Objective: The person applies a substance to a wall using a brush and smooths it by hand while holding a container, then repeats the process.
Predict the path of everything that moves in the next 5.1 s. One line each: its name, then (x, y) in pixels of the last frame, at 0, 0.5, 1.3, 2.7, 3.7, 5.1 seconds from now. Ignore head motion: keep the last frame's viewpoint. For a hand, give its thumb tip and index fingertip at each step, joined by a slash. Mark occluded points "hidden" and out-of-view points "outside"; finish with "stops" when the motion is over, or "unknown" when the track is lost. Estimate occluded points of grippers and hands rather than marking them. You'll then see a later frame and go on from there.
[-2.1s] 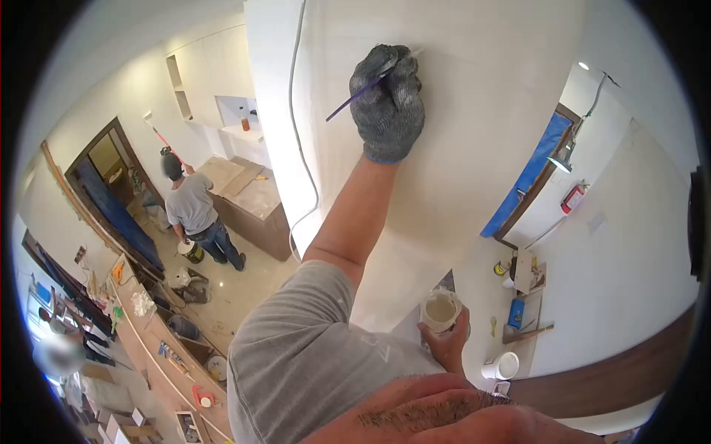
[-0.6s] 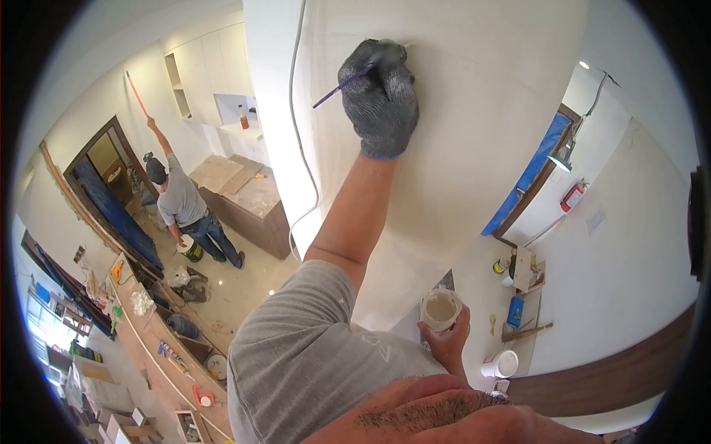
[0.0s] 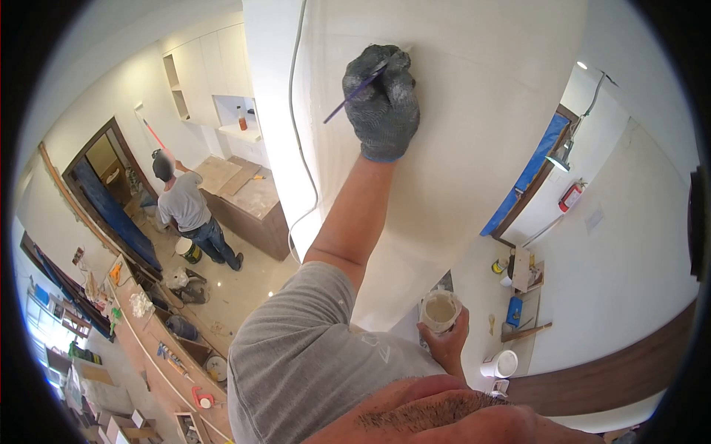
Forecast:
thin purple paintbrush: (368, 82) (368, 85) (363, 241) (296, 232) (313, 230) (310, 228)
small plastic cup of beige paste: (440, 311) (437, 314) (434, 291) (327, 221) (346, 224) (345, 221)
left hand: (398, 58)/(403, 61) (394, 62)/(401, 61) (376, 226)/(380, 215) (307, 252)/(304, 205) (333, 253)/(325, 215) (333, 246)/(336, 215)
right hand: (418, 326)/(450, 300) (414, 329)/(447, 303) (406, 311)/(440, 273) (412, 135)/(402, 69) (407, 121)/(397, 93) (420, 41)/outside

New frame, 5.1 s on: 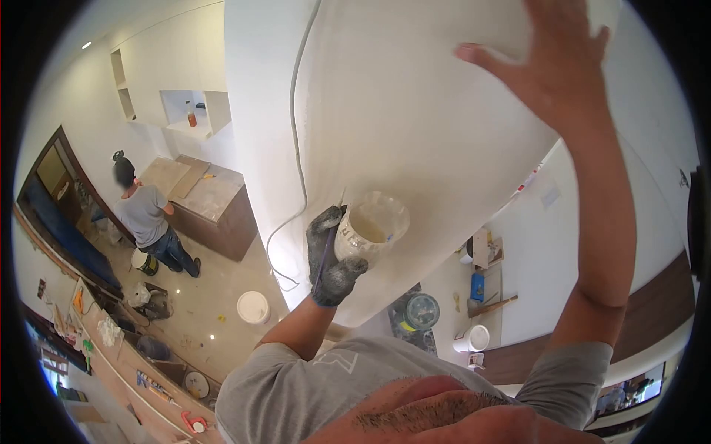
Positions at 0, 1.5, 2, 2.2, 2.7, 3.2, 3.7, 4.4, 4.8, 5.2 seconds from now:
thin purple paintbrush: (330, 238) (358, 241) (409, 263) (438, 289) (424, 306) (452, 291) (473, 278) (480, 285) (473, 282) (469, 279)
small plastic cup of beige paste: (371, 226) (399, 232) (447, 258) (472, 284) (464, 297) (462, 300) (468, 283) (475, 283) (470, 279) (466, 278)
left hand: (367, 257)/(354, 220) (394, 265)/(382, 215) (440, 295)/(422, 234) (462, 314)/(454, 266) (450, 327)/(446, 278) (465, 287)/(471, 276) (473, 289)/(480, 278) (472, 288)/(483, 280) (461, 284)/(473, 275) (456, 282)/(469, 274)
right hand: (476, 43)/outside (453, 151)/(444, 87) (476, 277)/(489, 253) (459, 321)/(475, 270) (456, 315)/(467, 280) (443, 310)/(473, 279) (452, 291)/(481, 267) (459, 291)/(489, 266) (452, 288)/(485, 261) (446, 287)/(480, 259)

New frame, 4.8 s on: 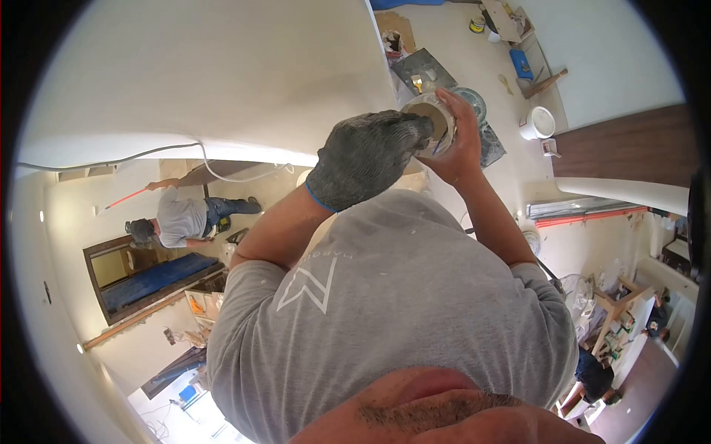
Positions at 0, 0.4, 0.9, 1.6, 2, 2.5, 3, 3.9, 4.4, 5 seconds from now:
thin purple paintbrush: (422, 138) (403, 142) (389, 136) (383, 120) (366, 115) (269, 101) hidden hidden hidden hidden
small plastic cup of beige paste: (429, 125) (411, 133) (405, 130) (415, 124) (411, 121) (410, 120) (390, 130) (400, 137) (400, 134) (400, 131)
left hand: (403, 148)/(417, 128) (382, 155)/(399, 136) (375, 148)/(386, 129) (380, 123)/(380, 107) (342, 107)/(342, 99) (228, 108)/(225, 89) unknown
right hand: (410, 144)/(439, 91) (391, 153)/(420, 96) (389, 150)/(416, 92) (398, 143)/(426, 91) (396, 142)/(424, 89) (392, 150)/(418, 93) (372, 162)/(390, 108) (380, 169)/(404, 113) stops

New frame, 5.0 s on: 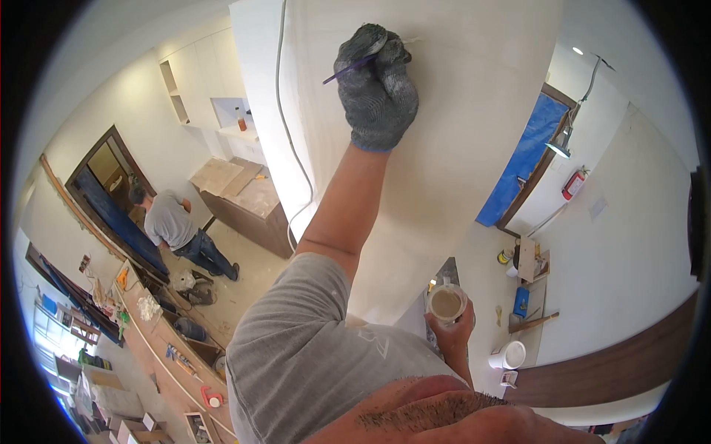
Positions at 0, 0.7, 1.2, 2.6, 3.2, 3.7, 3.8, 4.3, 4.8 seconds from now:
thin purple paintbrush: (370, 59) (375, 50) (355, 45) (356, 46) (345, 45) (370, 49) (359, 47) (397, 104) (401, 95)
left hand: (385, 49)/(387, 44) (393, 46)/(382, 29) (380, 34)/(372, 32) (385, 38)/(371, 30) (369, 37)/(347, 29) (389, 39)/(374, 37) (387, 43)/(369, 35) (410, 77)/(411, 71) (423, 76)/(412, 62)

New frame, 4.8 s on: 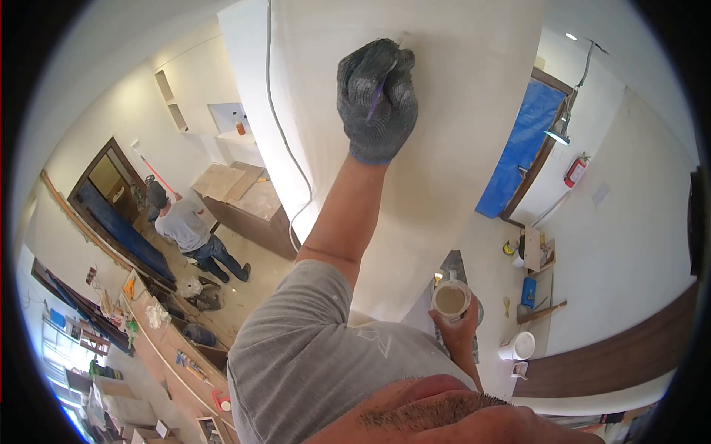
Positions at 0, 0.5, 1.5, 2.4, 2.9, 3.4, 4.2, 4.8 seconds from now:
thin purple paintbrush: (383, 82) (397, 87) (383, 77) (390, 154) (382, 256) (319, 209) (342, 207) (349, 210)
small plastic cup of beige paste: (451, 300) (450, 299) (451, 300) (451, 298) (418, 264) (345, 216) (369, 214) (376, 218)
left hand: (403, 62)/(390, 50) (419, 65)/(419, 54) (410, 58)/(403, 47) (419, 136)/(414, 123) (408, 302)/(392, 239) (368, 246)/(335, 202) (383, 248)/(356, 195) (388, 254)/(362, 197)
right hand: (429, 313)/(461, 288) (429, 313)/(459, 287) (430, 314)/(461, 288) (429, 313)/(458, 288) (404, 281)/(422, 242) (378, 148)/(381, 72) (440, 120)/(449, 54) (413, 115)/(397, 44)

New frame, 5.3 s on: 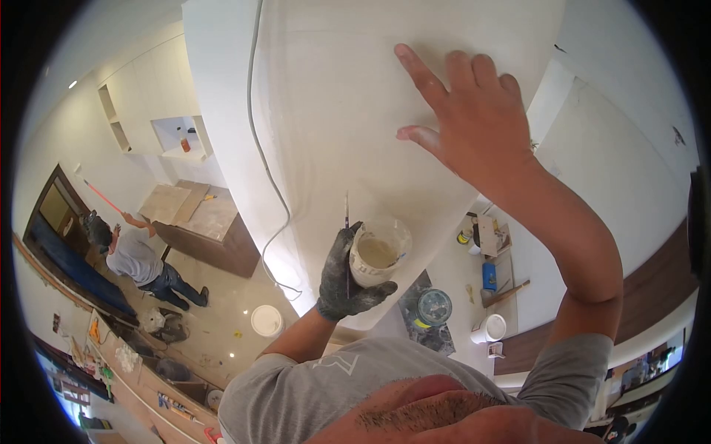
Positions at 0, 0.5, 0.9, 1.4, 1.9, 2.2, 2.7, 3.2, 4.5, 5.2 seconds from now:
left hand: (395, 288)/(359, 229) (396, 288)/(363, 231) (395, 288)/(363, 231) (396, 287)/(364, 230) (395, 287)/(365, 229) (396, 287)/(366, 230) (398, 290)/(369, 229) (400, 289)/(369, 229) (404, 291)/(374, 228) (405, 291)/(377, 229)
right hand: (411, 128)/(400, 46) (457, 128)/(456, 56) (463, 88)/(476, 51) (444, 122)/(435, 48) (482, 129)/(470, 91) (428, 128)/(402, 72) (465, 140)/(455, 78) (464, 140)/(462, 122) (478, 131)/(470, 49) (469, 127)/(451, 49)

